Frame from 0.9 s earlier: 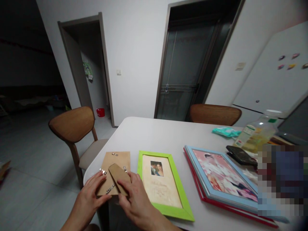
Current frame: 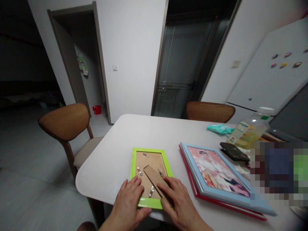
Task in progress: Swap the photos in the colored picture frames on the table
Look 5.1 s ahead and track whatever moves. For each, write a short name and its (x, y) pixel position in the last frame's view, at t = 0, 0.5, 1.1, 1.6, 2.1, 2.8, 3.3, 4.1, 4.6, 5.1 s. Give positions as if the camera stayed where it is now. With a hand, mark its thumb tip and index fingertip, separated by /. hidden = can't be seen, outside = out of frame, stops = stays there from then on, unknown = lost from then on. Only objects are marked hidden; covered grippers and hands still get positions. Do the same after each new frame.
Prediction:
green picture frame: (151, 176) (150, 173) (151, 174) (151, 174) (151, 174) (151, 176) (151, 177) (216, 161) (222, 167) (172, 143)
photo of girl in yellow dress with cream back: hidden hidden hidden hidden hidden hidden hidden (214, 160) (221, 166) (172, 143)
light blue picture frame: (217, 172) (217, 172) (217, 172) (217, 172) (217, 172) (217, 172) (217, 172) (221, 186) (224, 195) (171, 162)
red picture frame: (208, 198) (208, 198) (208, 198) (208, 198) (208, 198) (208, 198) (208, 198) (208, 198) (231, 202) (173, 166)
left hand: (147, 209)/(146, 191) (144, 206)/(145, 194) (144, 206)/(144, 196) (145, 208)/(144, 196) (144, 207)/(144, 188) (143, 209)/(144, 193) (143, 208)/(144, 183) (207, 173)/(189, 150) (205, 193)/(196, 168) (154, 162)/(153, 146)
right hand: (164, 198)/(157, 185) (154, 196)/(147, 190) (162, 172)/(161, 172) (167, 170)/(163, 171) (141, 169)/(139, 171) (145, 154)/(145, 156) (150, 147)/(150, 150) (227, 163)/(218, 161) (242, 172)/(235, 175) (188, 149)/(186, 147)

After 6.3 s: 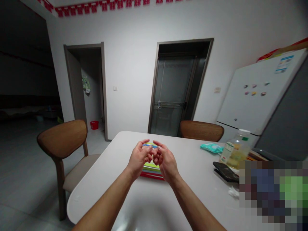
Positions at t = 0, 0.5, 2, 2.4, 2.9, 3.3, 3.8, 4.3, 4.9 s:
green picture frame: (151, 160) (151, 160) (155, 212) (154, 208) (156, 209) (155, 207) (155, 207) (154, 208) (155, 210)
left hand: (152, 146)/(151, 141) (138, 143)/(146, 163) outside outside/(181, 230) (137, 212)/(138, 193) (136, 211)/(138, 194) stops
right hand: (158, 147)/(154, 142) (153, 147)/(154, 163) (172, 199)/(168, 189) (170, 192)/(169, 184) (168, 203)/(164, 200) (162, 215)/(158, 209) (152, 223)/(150, 223) (140, 195)/(140, 198) (149, 181)/(148, 181)

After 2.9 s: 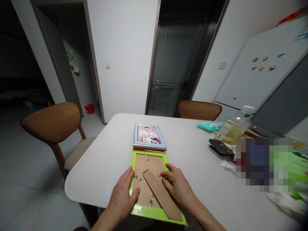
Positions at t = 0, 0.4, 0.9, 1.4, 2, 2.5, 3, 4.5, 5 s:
green picture frame: (153, 184) (152, 182) (152, 182) (151, 183) (152, 184) (152, 182) (153, 186) (163, 188) (164, 187)
brown backing board with stand: (153, 183) (152, 181) (151, 181) (151, 182) (152, 183) (152, 181) (154, 176) (105, 179) (105, 179)
photo of girl in yellow dress with cream back: hidden hidden hidden hidden hidden hidden hidden (153, 174) (133, 181)
left hand: (135, 188)/(135, 171) (133, 187)/(135, 172) (133, 188)/(134, 171) (133, 188)/(134, 171) (132, 188)/(134, 171) (133, 189)/(133, 172) (139, 180)/(135, 170) (159, 203)/(168, 180) (116, 191)/(116, 177)
right hand: (164, 178)/(161, 175) (159, 189)/(155, 184) (149, 196)/(147, 196) (137, 173)/(137, 175) (146, 160)/(145, 159) (153, 189)/(151, 178) (156, 182)/(154, 171) (172, 172)/(177, 156) (179, 176)/(179, 167)

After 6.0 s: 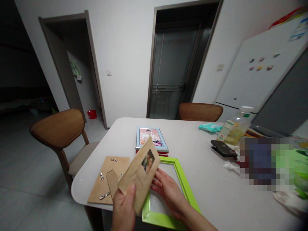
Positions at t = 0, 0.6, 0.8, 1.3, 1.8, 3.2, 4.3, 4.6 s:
green picture frame: (166, 191) (166, 191) (166, 191) (166, 191) (166, 191) (163, 185) stops
brown backing board with stand: (110, 179) (110, 179) (110, 179) (110, 179) (113, 180) (162, 181) stops
photo of girl in yellow dress with cream back: (141, 173) (169, 188) (167, 185) (165, 184) (165, 185) hidden hidden hidden
left hand: (135, 184)/(135, 172) (153, 215)/(156, 192) (157, 213)/(158, 190) (159, 211)/(159, 192) (99, 206)/(104, 183) (162, 229)/(158, 203) (161, 226)/(157, 205) (161, 226)/(157, 207)
right hand: (156, 169)/(151, 165) (176, 173)/(168, 163) (173, 170)/(167, 162) (172, 171)/(174, 166) (118, 200)/(120, 181) (171, 203)/(163, 195) (177, 179)/(176, 182) (177, 178)/(176, 181)

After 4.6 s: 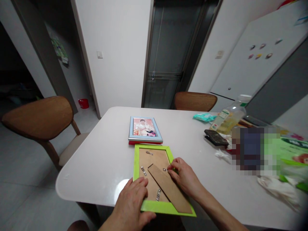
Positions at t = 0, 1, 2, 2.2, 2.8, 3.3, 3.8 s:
green picture frame: (158, 176) (156, 177) (157, 179) (156, 179) (162, 179) (188, 165) (204, 165)
photo of girl in yellow dress with cream back: hidden hidden hidden hidden hidden (190, 165) (204, 164)
left hand: (152, 218)/(148, 199) (154, 219)/(148, 201) (153, 219)/(149, 201) (150, 218)/(150, 196) (154, 212)/(158, 198) (196, 194)/(178, 164) (186, 190)/(188, 177)
right hand: (169, 169)/(168, 172) (144, 170)/(141, 172) (149, 152)/(149, 154) (150, 149)/(150, 151) (184, 156)/(180, 156) (194, 162)/(195, 154) (212, 157)/(210, 151)

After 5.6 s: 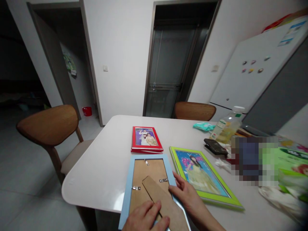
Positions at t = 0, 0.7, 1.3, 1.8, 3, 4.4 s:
light blue picture frame: (152, 191) (149, 183) (147, 174) (146, 174) (146, 174) (150, 175)
brown backing board with stand: (152, 189) (148, 181) (146, 173) (145, 173) (145, 172) (109, 177)
left hand: (159, 227)/(166, 218) (155, 218)/(160, 200) (136, 205)/(136, 192) (136, 204)/(136, 195) (138, 207)/(136, 197) (101, 173)/(100, 165)
right hand: (168, 185)/(165, 169) (163, 173)/(159, 167) (145, 167)/(142, 164) (135, 167)/(135, 168) (148, 191)/(145, 189) (166, 172)/(164, 160)

